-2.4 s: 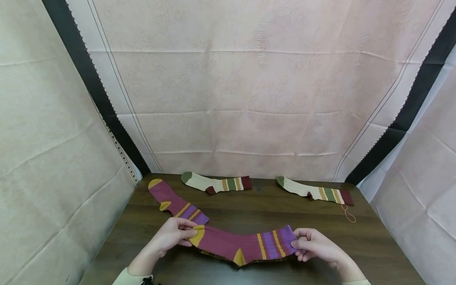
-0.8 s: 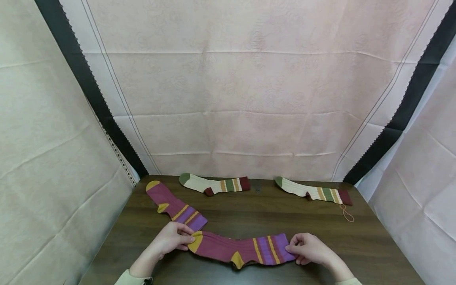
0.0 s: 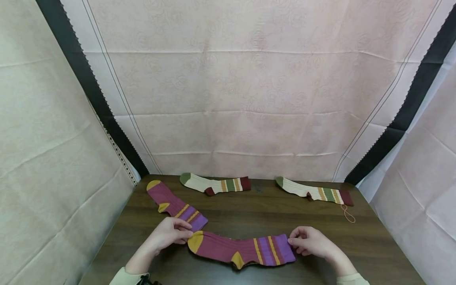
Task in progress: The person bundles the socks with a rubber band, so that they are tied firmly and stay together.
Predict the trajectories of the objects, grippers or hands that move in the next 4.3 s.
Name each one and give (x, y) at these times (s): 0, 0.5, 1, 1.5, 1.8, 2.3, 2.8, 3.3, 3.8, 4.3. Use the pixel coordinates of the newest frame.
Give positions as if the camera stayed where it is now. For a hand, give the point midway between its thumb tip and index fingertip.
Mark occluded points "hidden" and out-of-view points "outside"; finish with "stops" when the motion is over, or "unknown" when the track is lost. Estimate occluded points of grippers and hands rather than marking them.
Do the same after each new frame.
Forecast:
maroon and purple sock with yellow stripes: (172, 203) (172, 203) (172, 202) (177, 205) (186, 207) (195, 210) (196, 210) (196, 210) (196, 210) (201, 215)
left hand: (191, 231) (191, 218) (194, 217) (205, 215) (216, 215) (224, 217) (226, 218) (226, 217) (226, 217) (204, 203)
right hand: (288, 240) (273, 222) (261, 221) (254, 219) (247, 220) (239, 217) (237, 218) (234, 221) stops

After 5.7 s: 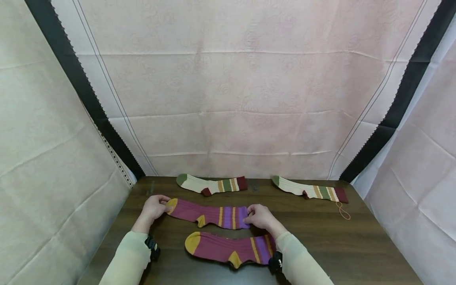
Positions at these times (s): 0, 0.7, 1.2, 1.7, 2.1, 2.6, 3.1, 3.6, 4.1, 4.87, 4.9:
maroon and purple sock with yellow stripes: (204, 215) (204, 215) (206, 214) (212, 211) (217, 211) (226, 224) (233, 235) (236, 240) (237, 246) stops
left hand: (169, 204) (169, 204) (170, 202) (173, 197) (176, 198) (183, 208) (188, 219) (191, 224) (192, 234) (191, 238) (191, 238)
right hand: (244, 219) (244, 220) (245, 216) (250, 208) (259, 207) (270, 218) (279, 228) (284, 232) (282, 240) (283, 248) (283, 248)

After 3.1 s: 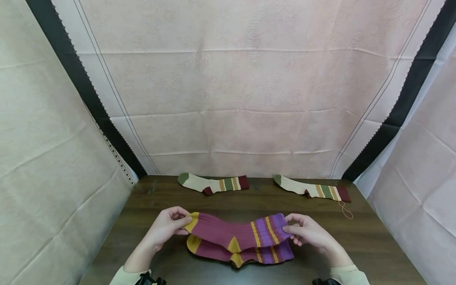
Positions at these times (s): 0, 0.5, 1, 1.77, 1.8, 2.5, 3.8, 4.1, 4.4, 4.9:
maroon and purple sock with yellow stripes: (235, 234) (238, 239) (239, 245) stops
left hand: (190, 218) (192, 223) (194, 233) (193, 237) (193, 237) (191, 240) (205, 197) (210, 197) (210, 200) (210, 205)
right hand: (281, 227) (286, 232) (284, 240) (285, 247) (285, 247) (287, 245) (260, 204) (250, 200) (250, 199) (251, 192)

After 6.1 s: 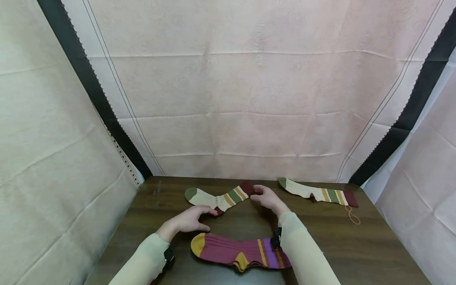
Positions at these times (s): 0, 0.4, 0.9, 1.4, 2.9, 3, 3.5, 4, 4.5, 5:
cream sock with green and orange stripes: (219, 203) (220, 204) (219, 206) (220, 206) (220, 207) (220, 207) (221, 207) (222, 208) (223, 209) (226, 210)
left hand: (213, 222) (212, 221) (196, 192) (190, 191) (190, 198) stops
right hand: (251, 192) (252, 194) (256, 199) (257, 201) (260, 198) (260, 198) (260, 200) (260, 201) (261, 201) (267, 204)

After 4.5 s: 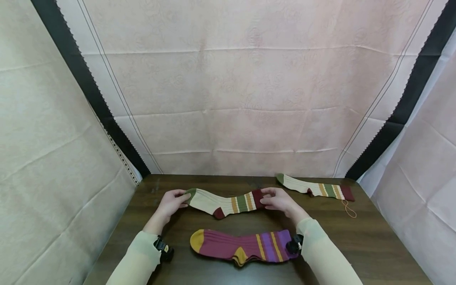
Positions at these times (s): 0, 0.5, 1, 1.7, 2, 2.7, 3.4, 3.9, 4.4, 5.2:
cream sock with green and orange stripes: (222, 205) (225, 206) (230, 210) (239, 228) (242, 236) (242, 243) (240, 245) stops
left hand: (188, 194) (190, 193) (192, 197) (199, 213) (203, 221) (203, 232) (199, 237) (197, 237) (198, 235) (195, 232)
right hand: (259, 197) (265, 199) (274, 204) (287, 219) (291, 222) (289, 229) (284, 234) (285, 238) (288, 239) (286, 230)

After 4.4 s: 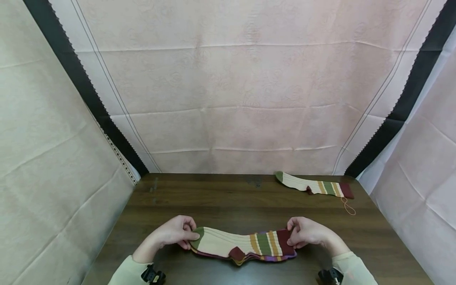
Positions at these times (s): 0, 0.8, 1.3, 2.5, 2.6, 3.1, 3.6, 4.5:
cream sock with green and orange stripes: (311, 186) (311, 186) (311, 186) (298, 188) (294, 189) (276, 196) (260, 203) (255, 206)
left hand: (196, 234) (194, 231) (192, 220) (196, 218) (197, 217) (205, 207) (213, 204) (217, 210)
right hand: (287, 238) (285, 229) (296, 180) (287, 194) (283, 196) (266, 204) (249, 211) (245, 210)

